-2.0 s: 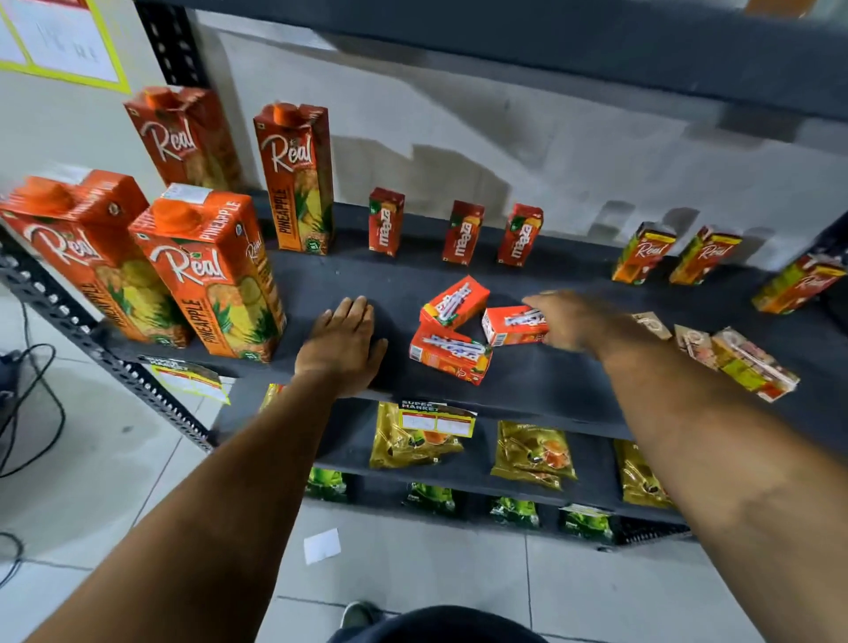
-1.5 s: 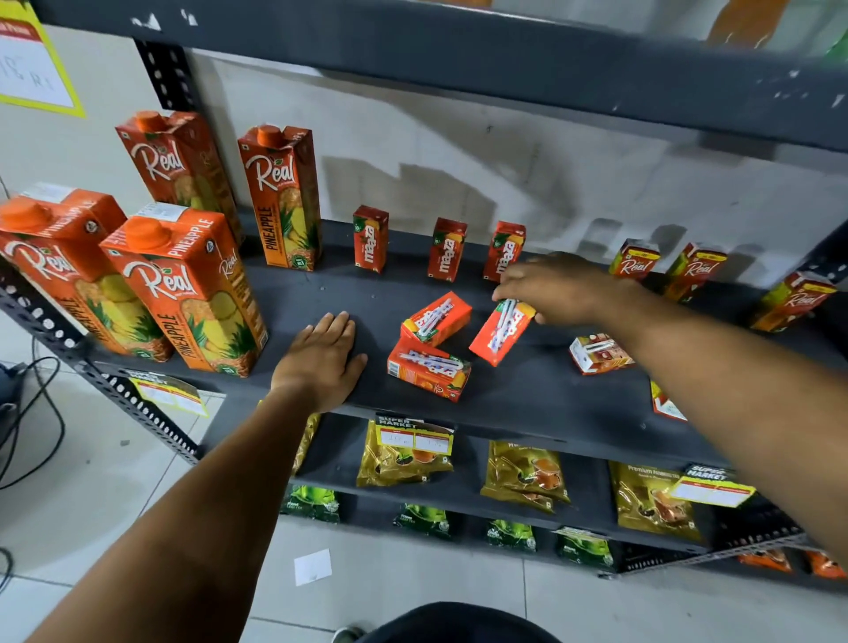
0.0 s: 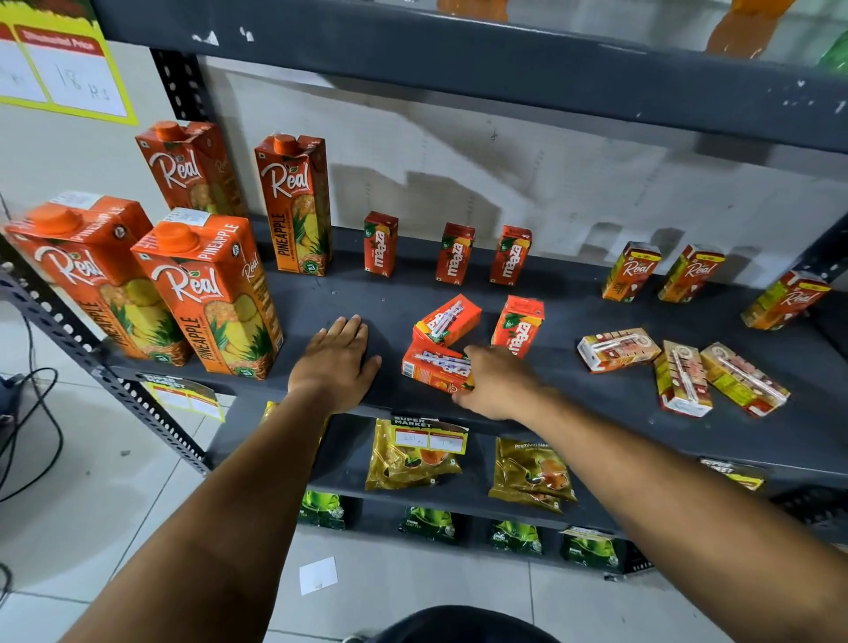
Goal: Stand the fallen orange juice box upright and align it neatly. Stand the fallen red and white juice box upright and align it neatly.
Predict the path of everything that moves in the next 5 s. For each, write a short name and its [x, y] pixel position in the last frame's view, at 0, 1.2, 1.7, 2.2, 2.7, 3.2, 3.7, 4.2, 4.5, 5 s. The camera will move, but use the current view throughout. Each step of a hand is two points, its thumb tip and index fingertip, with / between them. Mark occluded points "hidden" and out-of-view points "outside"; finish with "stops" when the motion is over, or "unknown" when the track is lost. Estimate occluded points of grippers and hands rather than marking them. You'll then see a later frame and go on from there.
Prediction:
small orange Maaza juice box: [437, 367] [467, 354] [474, 346] stops
small orange Maaza juice box: [448, 321] [448, 321] [448, 321] [463, 308] [405, 300] [407, 304] [400, 325] stops
small red and white Real juice box: [617, 350] [617, 350] [617, 350] [617, 350] [617, 350] [617, 350] [617, 350] [617, 350] [617, 350] [643, 355]
right hand: [450, 398]/[464, 359] [453, 335]/[476, 311] [423, 287]/[437, 265] [418, 330]/[418, 323] [400, 300]/[436, 288] [388, 298]/[420, 284] [416, 305]/[377, 293] [647, 344]/[620, 310] [648, 377]/[631, 333] [612, 358]/[595, 318]

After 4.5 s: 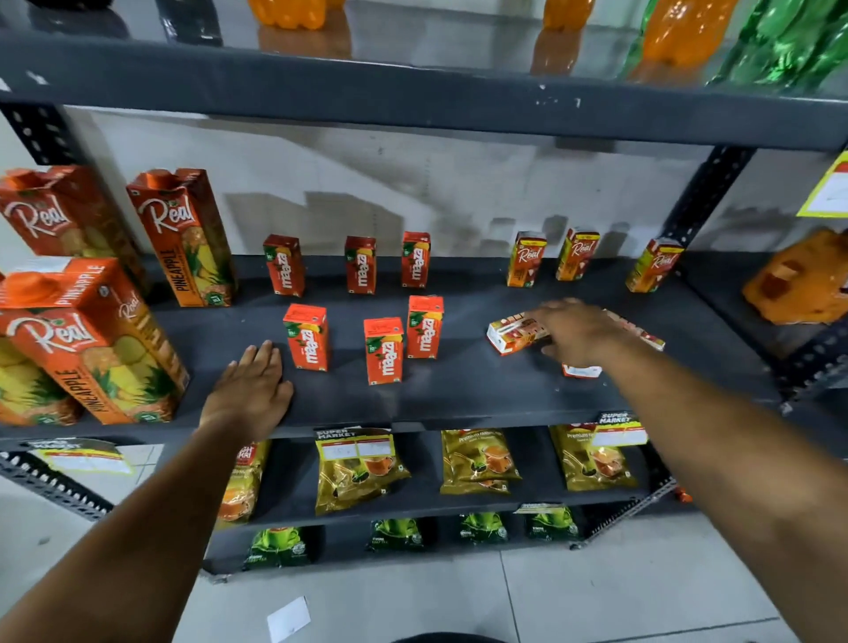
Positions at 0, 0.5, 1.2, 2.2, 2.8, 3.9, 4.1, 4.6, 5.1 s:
small red and white Real juice box: [517, 333] [513, 332] [532, 321] [515, 332] stops
small red and white Real juice box: [582, 363] [582, 363] [582, 363] [578, 345] [577, 330] [584, 327] stops
small red and white Real juice box: [636, 333] [636, 333] [636, 333] [636, 333] [636, 333] [626, 338] [625, 338] [653, 328] [657, 325]
left hand: [286, 378]/[273, 345] [284, 382]/[271, 349] [286, 380]/[272, 348] [288, 380]/[272, 348] [288, 378]/[271, 349] [375, 444]/[350, 409] [475, 398]/[450, 364] [479, 391]/[449, 364] [480, 390]/[450, 361]
right hand: [548, 350]/[529, 313] [516, 339]/[497, 305] [515, 311]/[545, 300] [554, 362]/[592, 362] [614, 311]/[566, 294] [636, 353]/[644, 336] [633, 365]/[640, 347] [670, 306]/[630, 300] [678, 314]/[640, 292]

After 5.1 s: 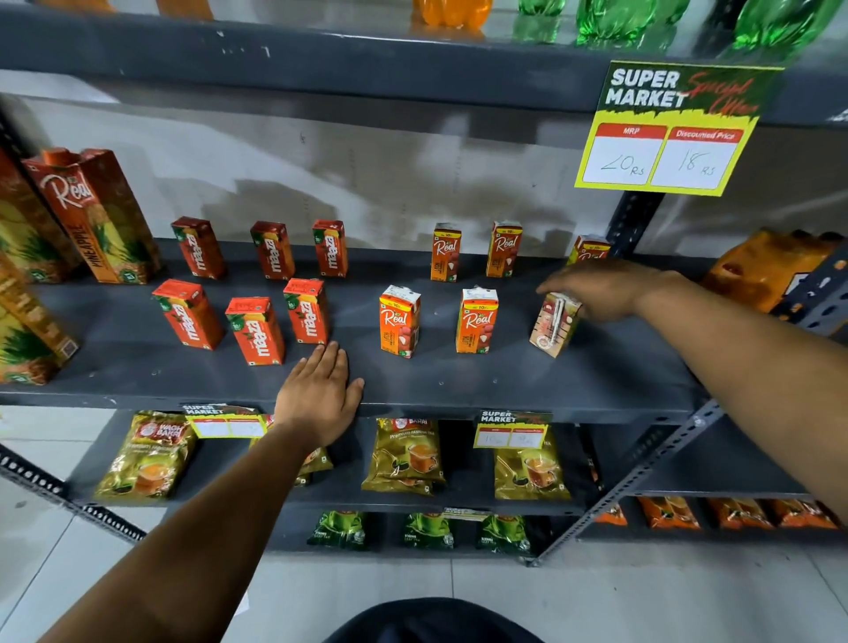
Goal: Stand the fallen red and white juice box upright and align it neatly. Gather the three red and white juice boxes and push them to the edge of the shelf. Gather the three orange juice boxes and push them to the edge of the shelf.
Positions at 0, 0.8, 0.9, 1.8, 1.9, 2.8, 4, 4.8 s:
small orange Maaza juice box: [307, 310] [307, 310] [307, 310] [307, 310] [307, 310] [307, 310] [307, 310] [309, 331]
small orange Maaza juice box: [188, 314] [188, 314] [188, 314] [188, 314] [188, 314] [188, 314] [188, 314] [215, 328]
small red and white Real juice box: [399, 321] [399, 321] [399, 321] [458, 320] [470, 324] [510, 356] stops
small red and white Real juice box: [477, 320] [477, 320] [477, 320] [492, 322] [504, 326] [548, 360] stops
small red and white Real juice box: [555, 322] [559, 319] [559, 319] [527, 324] [539, 328] [585, 361] stops
left hand: [357, 378]/[340, 347] [374, 373]/[351, 340] [393, 364]/[371, 325] [476, 354]/[469, 322] [487, 359]/[479, 326] [530, 394]/[509, 346] [184, 352]/[136, 317] [232, 363]/[240, 324]
right hand: [574, 311]/[542, 286] [589, 332]/[586, 288] [578, 348]/[574, 301] [506, 360]/[505, 319] [513, 366]/[514, 324] [549, 400]/[560, 371] [431, 421]/[421, 392] [288, 366]/[290, 333]

